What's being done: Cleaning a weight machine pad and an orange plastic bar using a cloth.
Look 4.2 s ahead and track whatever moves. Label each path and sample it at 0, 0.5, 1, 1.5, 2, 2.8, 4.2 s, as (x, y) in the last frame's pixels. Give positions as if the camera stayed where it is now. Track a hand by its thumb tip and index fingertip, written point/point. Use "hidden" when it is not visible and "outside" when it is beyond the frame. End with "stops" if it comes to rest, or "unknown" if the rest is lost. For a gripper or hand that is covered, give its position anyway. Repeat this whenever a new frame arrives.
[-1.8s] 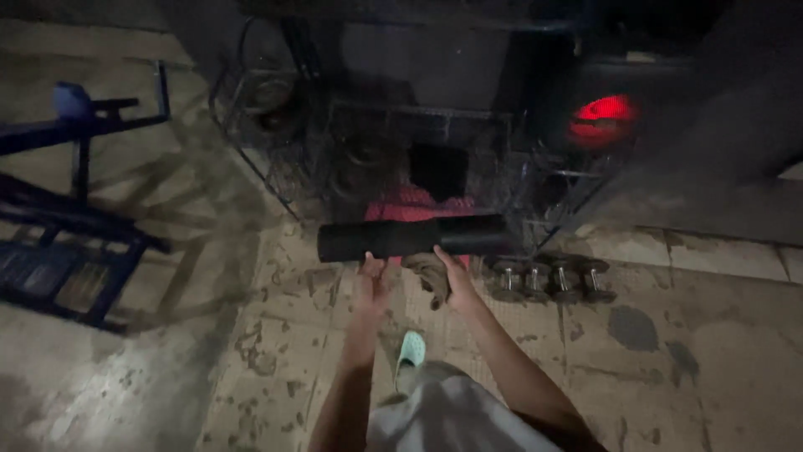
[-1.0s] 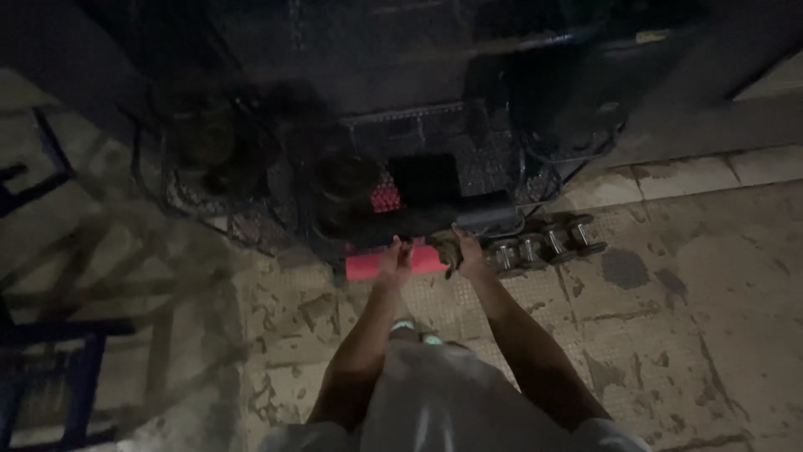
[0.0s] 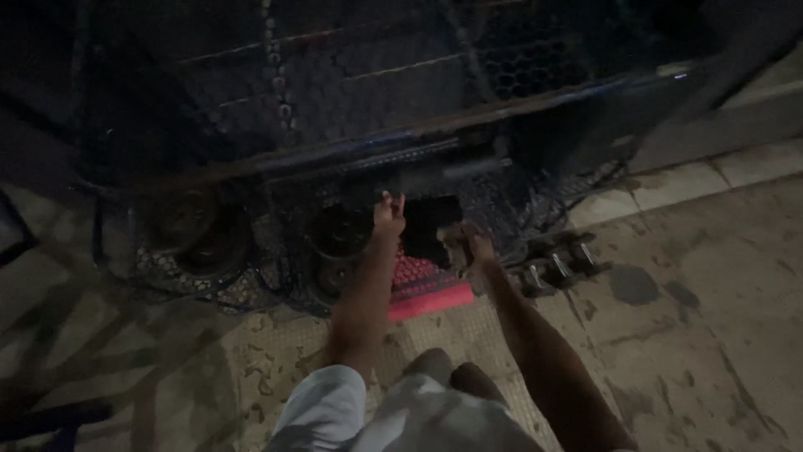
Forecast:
black cylindrical foam pad: (408, 180) (400, 157) (402, 141) (452, 84) stops
brown cleaning cloth: (454, 246) (435, 207) (430, 195) (452, 216) (486, 234) (482, 263) (493, 261)
flat black square pad: (429, 226) (429, 226) (429, 226) (429, 226) (429, 226) (462, 193) (465, 161)
left hand: (385, 192)/(388, 201) (383, 186)/(390, 182) (397, 190)/(394, 193) (436, 214)/(410, 183) (423, 186)/(399, 180) (448, 193)/(445, 178) (448, 260)/(422, 250)
right hand: (471, 230)/(451, 241) (450, 194)/(453, 201) (435, 173)/(433, 161) (466, 190)/(453, 189) (506, 219)/(477, 215) (495, 240)/(481, 249) (488, 236)/(475, 244)

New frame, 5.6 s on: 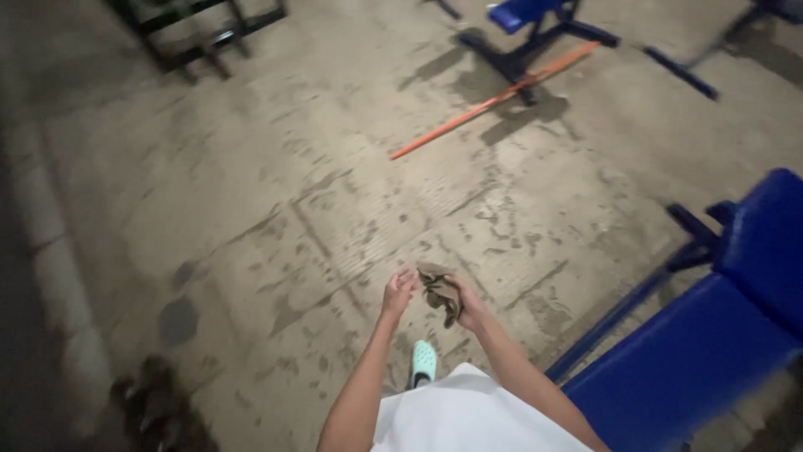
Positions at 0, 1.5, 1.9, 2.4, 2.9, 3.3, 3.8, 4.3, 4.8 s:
brown cleaning cloth: (439, 293) (468, 175) (472, 160) (479, 158) (478, 159) (482, 159) (524, 171) (533, 132) (521, 140)
long orange plastic bar: (496, 100) (496, 100) (496, 100) (513, 101) (516, 86) (502, 83) (528, 94) (564, 110) (583, 79)
left hand: (415, 274)/(410, 269) (447, 154)/(446, 162) (458, 144)/(458, 148) (465, 150)/(461, 148) (460, 141)/(453, 141) (443, 135)/(429, 141) unknown
right hand: (447, 276)/(433, 277) (484, 162)/(479, 163) (483, 150)/(476, 153) (487, 150)/(481, 151) (488, 148)/(486, 150) (495, 149)/(493, 152) (542, 168)/(532, 166) (571, 126)/(544, 118) (540, 108)/(530, 110)

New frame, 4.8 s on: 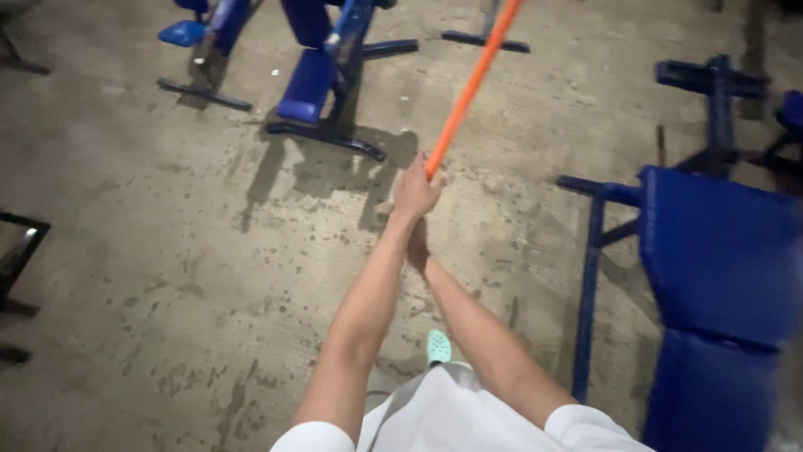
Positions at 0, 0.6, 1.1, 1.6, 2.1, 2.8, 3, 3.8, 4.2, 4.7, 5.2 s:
brown cleaning cloth: (413, 246) (434, 210) (460, 205) (500, 199) (585, 181) (594, 220) (596, 208) (601, 248) (602, 240) (614, 242) (620, 239)
long orange plastic bar: (430, 169) (424, 197) (438, 189) (483, 192) (506, 236) (470, 300) (448, 288) (436, 256) (437, 248) (442, 247) (448, 216)
left hand: (444, 179)/(419, 154) (440, 158)/(425, 144) (445, 182)/(439, 171) (500, 187)/(489, 177) (522, 233)/(506, 245) (507, 270)/(491, 292) (524, 256)/(502, 273) (534, 264)/(513, 262) (539, 255)/(516, 253) (532, 275)/(523, 255) (542, 248)/(526, 239)
right hand: (407, 208)/(398, 214) (421, 203)/(423, 202) (451, 199)/(453, 190) (519, 183)/(509, 175) (625, 190)/(607, 174) (595, 222)/(602, 218) (581, 222)/(586, 211) (576, 262)/(577, 248) (583, 245)/(583, 231) (597, 244)/(597, 235) (593, 251)/(594, 235)

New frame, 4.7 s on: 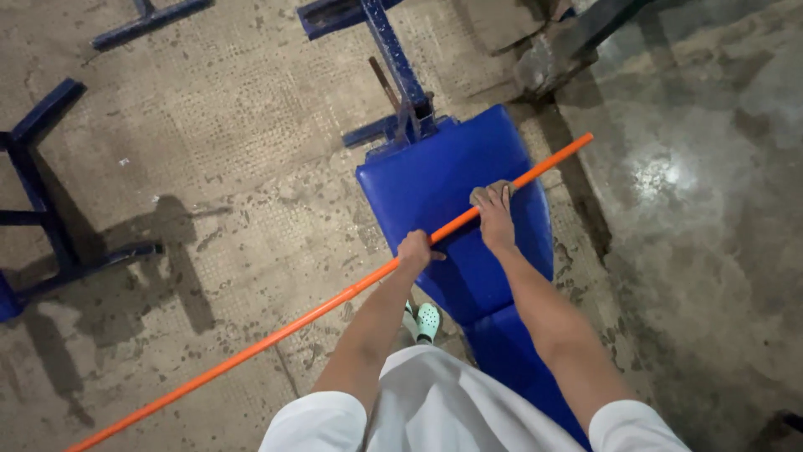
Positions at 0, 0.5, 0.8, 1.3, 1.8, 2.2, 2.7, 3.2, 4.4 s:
brown cleaning cloth: (492, 193) (496, 189) (497, 200) (477, 223) (471, 224) (464, 209) (505, 207) (550, 78) (534, 286)
long orange plastic bar: (348, 294) (332, 260) (328, 274) (318, 312) (306, 303) (285, 284) (321, 272) (336, 134) (327, 365)
left hand: (444, 261)/(424, 244) (437, 232)/(417, 230) (437, 238)/(423, 234) (445, 250)/(449, 235) (441, 250)/(445, 234) (431, 236)/(433, 218) (479, 233)/(465, 221) (484, 104)/(471, 92) (484, 306)/(469, 294)
right hand: (480, 204)/(475, 195) (481, 212)/(473, 197) (486, 219)/(477, 204) (465, 240)/(462, 220) (456, 241)/(455, 222) (452, 226)/(448, 206) (487, 220)/(487, 205) (539, 88)/(540, 70) (523, 301)/(523, 281)

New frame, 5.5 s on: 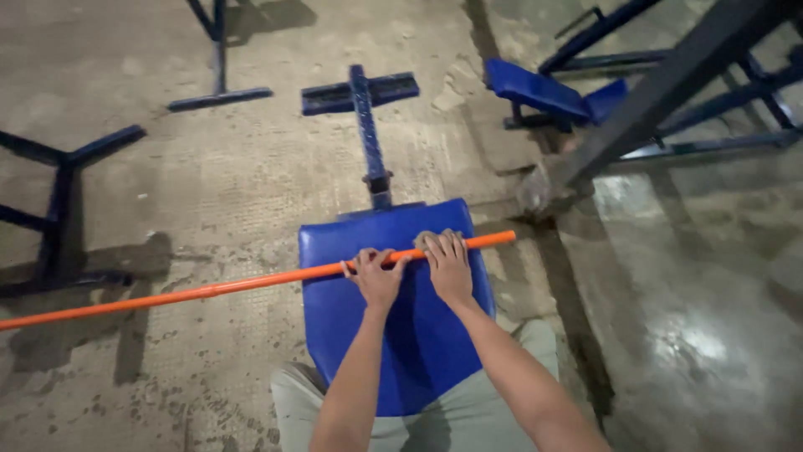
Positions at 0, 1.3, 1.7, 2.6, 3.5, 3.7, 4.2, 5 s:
brown cleaning cloth: (437, 241) (467, 235) (421, 243) (449, 243) (412, 247) (445, 241) (399, 248) (406, 253)
long orange plastic bar: (210, 291) (209, 285) (207, 287) (239, 276) (264, 281) (261, 278) (262, 282) (284, 281)
left hand: (408, 260)/(392, 253) (399, 258)/(384, 254) (397, 259)/(381, 254) (338, 267)/(333, 257) (365, 267)/(361, 256) (366, 266)/(361, 256) (363, 267)/(360, 258) (352, 272)/(342, 261)
right hand: (429, 252)/(431, 237) (466, 246)/(467, 230) (410, 260)/(415, 240) (447, 254)/(449, 239) (410, 262)/(409, 246) (440, 254)/(442, 237) (390, 266)/(391, 248) (405, 269)/(404, 251)

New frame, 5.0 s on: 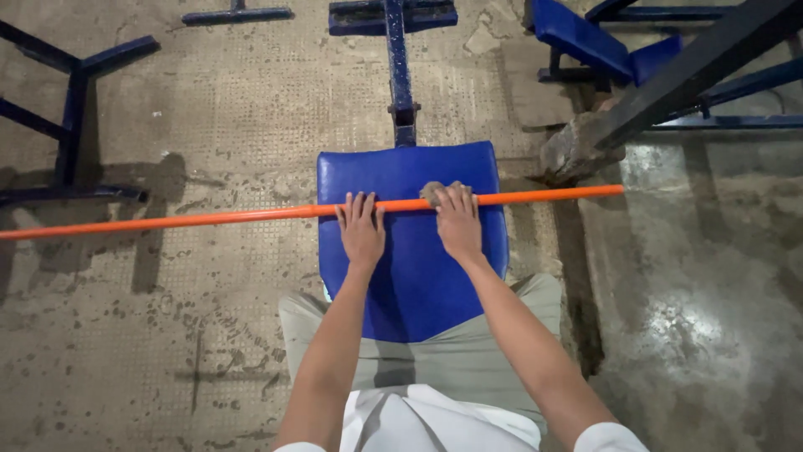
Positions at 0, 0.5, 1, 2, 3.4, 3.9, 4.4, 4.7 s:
brown cleaning cloth: (442, 193) (455, 188) (426, 188) (416, 185) (481, 170) (406, 180) (472, 167) (415, 174)
long orange plastic bar: (312, 211) (315, 211) (319, 203) (313, 210) (342, 195) (347, 198) (348, 192) (353, 193)
left hand: (383, 208)/(373, 195) (385, 204)/(377, 191) (386, 201)/(379, 188) (383, 201)/(375, 188) (381, 192)/(373, 179) (379, 194)/(370, 180) (382, 188)/(366, 170) (384, 190)/(360, 172)
right hand: (439, 209)/(439, 190) (444, 201)/(447, 183) (416, 206)/(415, 189) (408, 202)/(407, 179) (476, 184)/(475, 169) (400, 200)/(397, 179) (463, 178)/(467, 162) (404, 191)/(403, 174)

